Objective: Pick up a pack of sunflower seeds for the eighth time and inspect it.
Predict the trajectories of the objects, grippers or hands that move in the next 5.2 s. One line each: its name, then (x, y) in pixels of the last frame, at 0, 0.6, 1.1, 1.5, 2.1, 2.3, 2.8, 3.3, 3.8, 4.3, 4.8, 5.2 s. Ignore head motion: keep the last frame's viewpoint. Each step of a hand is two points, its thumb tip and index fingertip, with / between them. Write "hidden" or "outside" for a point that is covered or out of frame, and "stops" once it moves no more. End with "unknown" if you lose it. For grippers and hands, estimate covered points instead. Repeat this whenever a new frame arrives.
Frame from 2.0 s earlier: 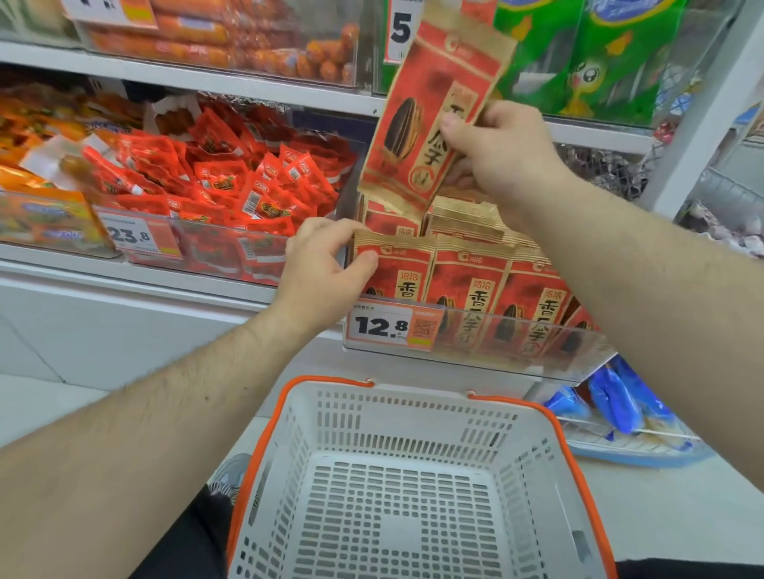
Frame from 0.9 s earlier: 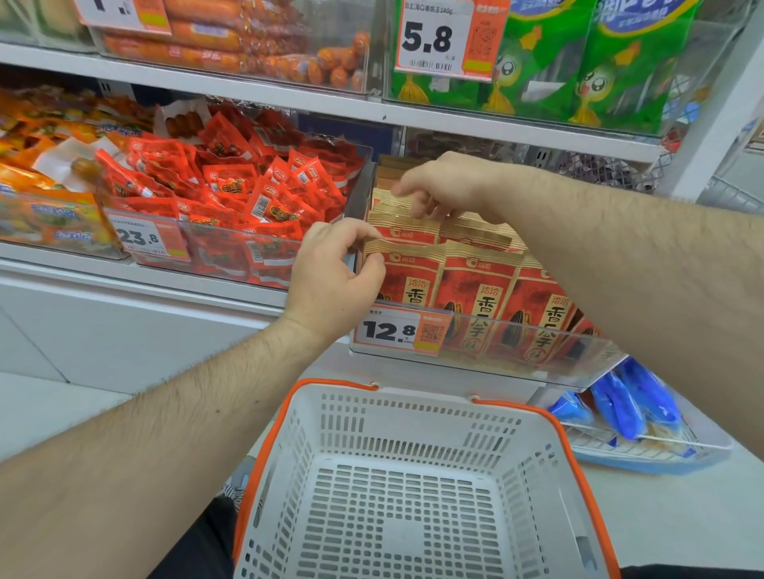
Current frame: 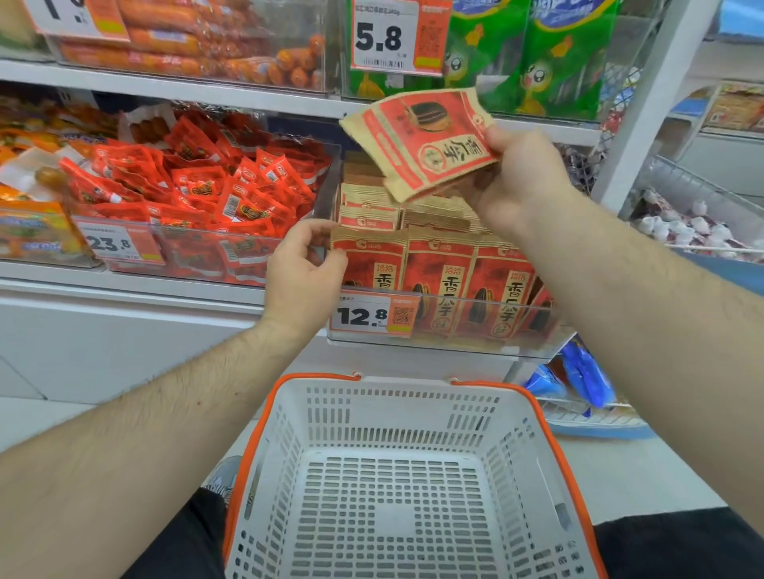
red and tan sunflower seed pack: (424, 141) (431, 346) (434, 377) (430, 383) (422, 379) (419, 376) (414, 374) (414, 376) (416, 406) (428, 409) (418, 398) (416, 391)
left hand: (340, 248)/(346, 227) (368, 247)/(369, 233) (410, 286)/(445, 300) (402, 289)/(447, 316) (384, 293)/(422, 318) (379, 294)/(412, 316) (370, 297)/(405, 315) (378, 309)/(411, 326) (425, 321)/(451, 358) (438, 326)/(453, 371) (433, 318)/(439, 347) (420, 314)/(424, 357)
right hand: (480, 135)/(462, 131) (435, 268)/(447, 284) (461, 296)/(455, 321) (459, 314)/(447, 338) (441, 337)/(435, 379) (438, 348)/(436, 394) (432, 372)/(430, 409) (432, 412)/(425, 405) (440, 346)/(441, 382) (442, 350)/(442, 374) (429, 376)/(440, 410) (421, 398)/(446, 429)

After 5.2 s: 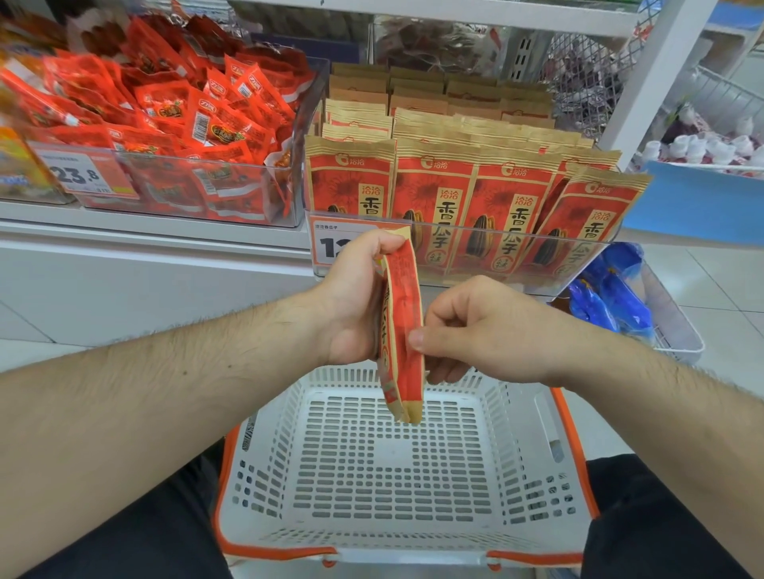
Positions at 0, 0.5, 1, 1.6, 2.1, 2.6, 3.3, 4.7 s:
red and tan sunflower seed pack: (402, 325) (404, 319) (393, 316) (420, 307) (413, 311) (409, 318) (411, 318) (413, 347)
left hand: (409, 243)/(413, 290) (401, 235)/(404, 286) (386, 220)/(418, 260) (389, 224)/(426, 232) (375, 228)/(412, 241) (367, 247)/(404, 267) (375, 253)/(410, 275) (425, 242)/(448, 308)
right hand: (407, 331)/(432, 363) (419, 371)/(426, 381) (406, 345)/(424, 350) (434, 256)/(423, 282) (434, 263)/(425, 316) (422, 300)/(423, 336) (417, 347)/(408, 325) (432, 272)/(428, 308)

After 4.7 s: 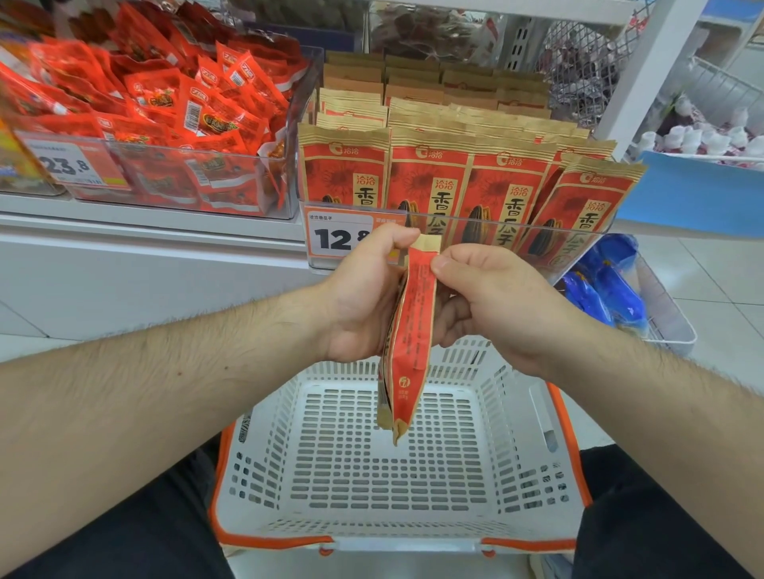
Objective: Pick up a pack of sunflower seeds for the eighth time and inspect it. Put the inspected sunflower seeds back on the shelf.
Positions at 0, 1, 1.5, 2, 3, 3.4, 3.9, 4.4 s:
red and tan sunflower seed pack: (408, 337) (398, 307) (390, 303) (406, 290) (441, 105) outside (357, 13) (330, 100)
left hand: (420, 233)/(443, 298) (388, 212)/(408, 270) (373, 199)/(407, 250) (386, 197)/(432, 221) (291, 105)/(309, 87) (317, 137)/(322, 141) (315, 142)/(322, 141) (323, 152)/(322, 141)
right hand: (427, 262)/(423, 298) (407, 356)/(422, 376) (405, 351)/(420, 360) (384, 319)/(401, 289) (485, 119)/(466, 133) outside (387, 39)/(380, 36) (351, 75)/(347, 81)

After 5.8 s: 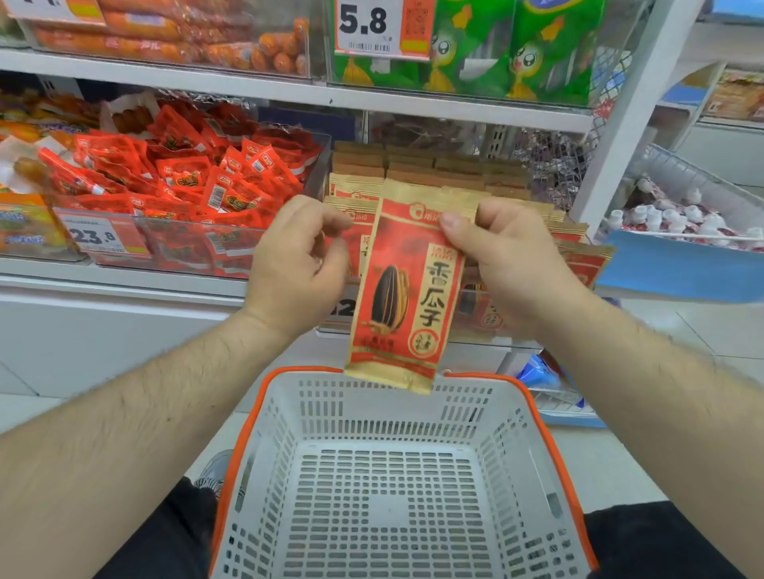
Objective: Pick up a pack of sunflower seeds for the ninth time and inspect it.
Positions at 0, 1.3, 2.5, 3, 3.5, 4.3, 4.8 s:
red and tan sunflower seed pack: (408, 286) (409, 378) (402, 374) (405, 392) (414, 402) (403, 382) (404, 377)
left hand: (337, 238)/(346, 225) (373, 277)/(414, 309) (362, 292)/(396, 316) (414, 309)/(441, 323) (424, 323)/(429, 347) (407, 302)/(410, 338) (399, 294)/(404, 332)
right hand: (439, 218)/(439, 236) (433, 331)/(424, 381) (418, 394)/(408, 390) (427, 337)/(426, 375) (431, 341)/(435, 360) (412, 379)/(419, 411) (414, 431)/(419, 438)

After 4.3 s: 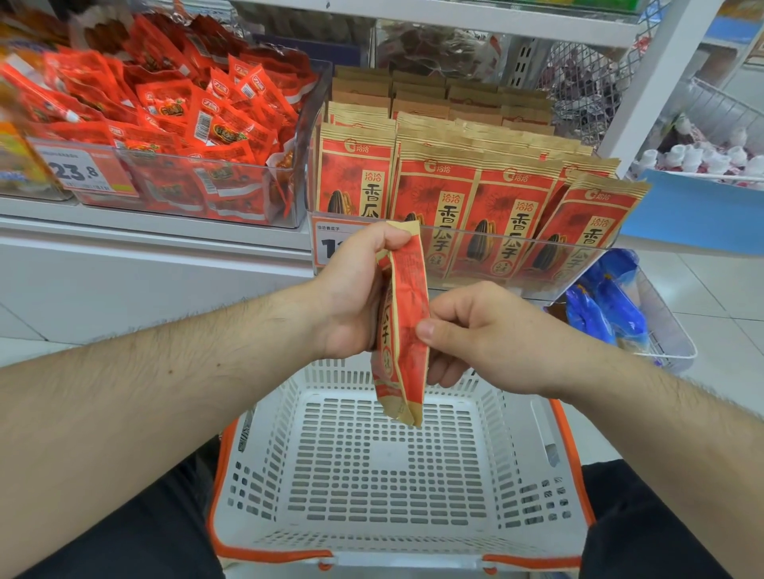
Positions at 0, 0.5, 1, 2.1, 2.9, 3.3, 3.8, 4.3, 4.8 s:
red and tan sunflower seed pack: (402, 322) (404, 317) (391, 315) (412, 325) (407, 319) (405, 316) (396, 339) (411, 343) (404, 330)
left hand: (410, 242)/(413, 281) (401, 233)/(406, 273) (379, 218)/(418, 256) (389, 225)/(422, 263) (369, 242)/(402, 269) (372, 241)/(402, 271) (421, 245)/(433, 296) (431, 263)/(443, 283) (420, 247)/(432, 300)
right hand: (413, 323)/(420, 357) (413, 376)/(419, 384) (397, 333)/(419, 329) (449, 257)/(430, 311) (425, 307)/(413, 308) (421, 359)/(406, 291) (422, 286)/(419, 331) (438, 285)/(441, 308) (417, 311)/(428, 345)

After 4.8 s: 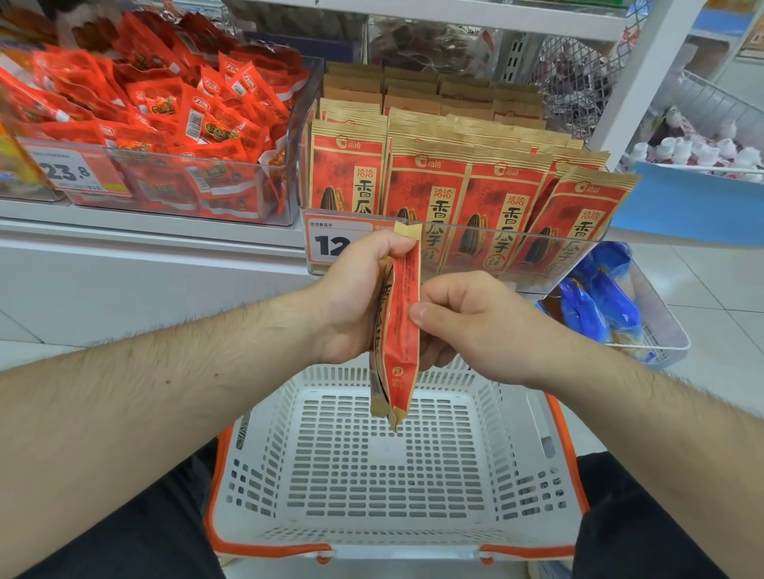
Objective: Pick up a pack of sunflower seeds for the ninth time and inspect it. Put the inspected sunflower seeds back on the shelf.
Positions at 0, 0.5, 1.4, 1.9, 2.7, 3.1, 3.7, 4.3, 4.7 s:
red and tan sunflower seed pack: (398, 325) (393, 312) (393, 309) (392, 302) (416, 266) (428, 242) (374, 84) (370, 96) (347, 136)
left hand: (412, 242)/(424, 294) (398, 235)/(404, 278) (387, 227)/(396, 272) (371, 212)/(428, 240) (402, 220)/(418, 239) (387, 209)/(387, 240) (280, 130)/(299, 149) (312, 179)/(313, 167) (316, 191)/(306, 117)
right hand: (410, 305)/(421, 338) (394, 329)/(420, 364) (410, 379)/(407, 380) (404, 337)/(415, 316) (427, 269)/(426, 270) (439, 248)/(432, 250) (388, 105)/(388, 94) (386, 109)/(380, 99) (363, 127)/(370, 108)

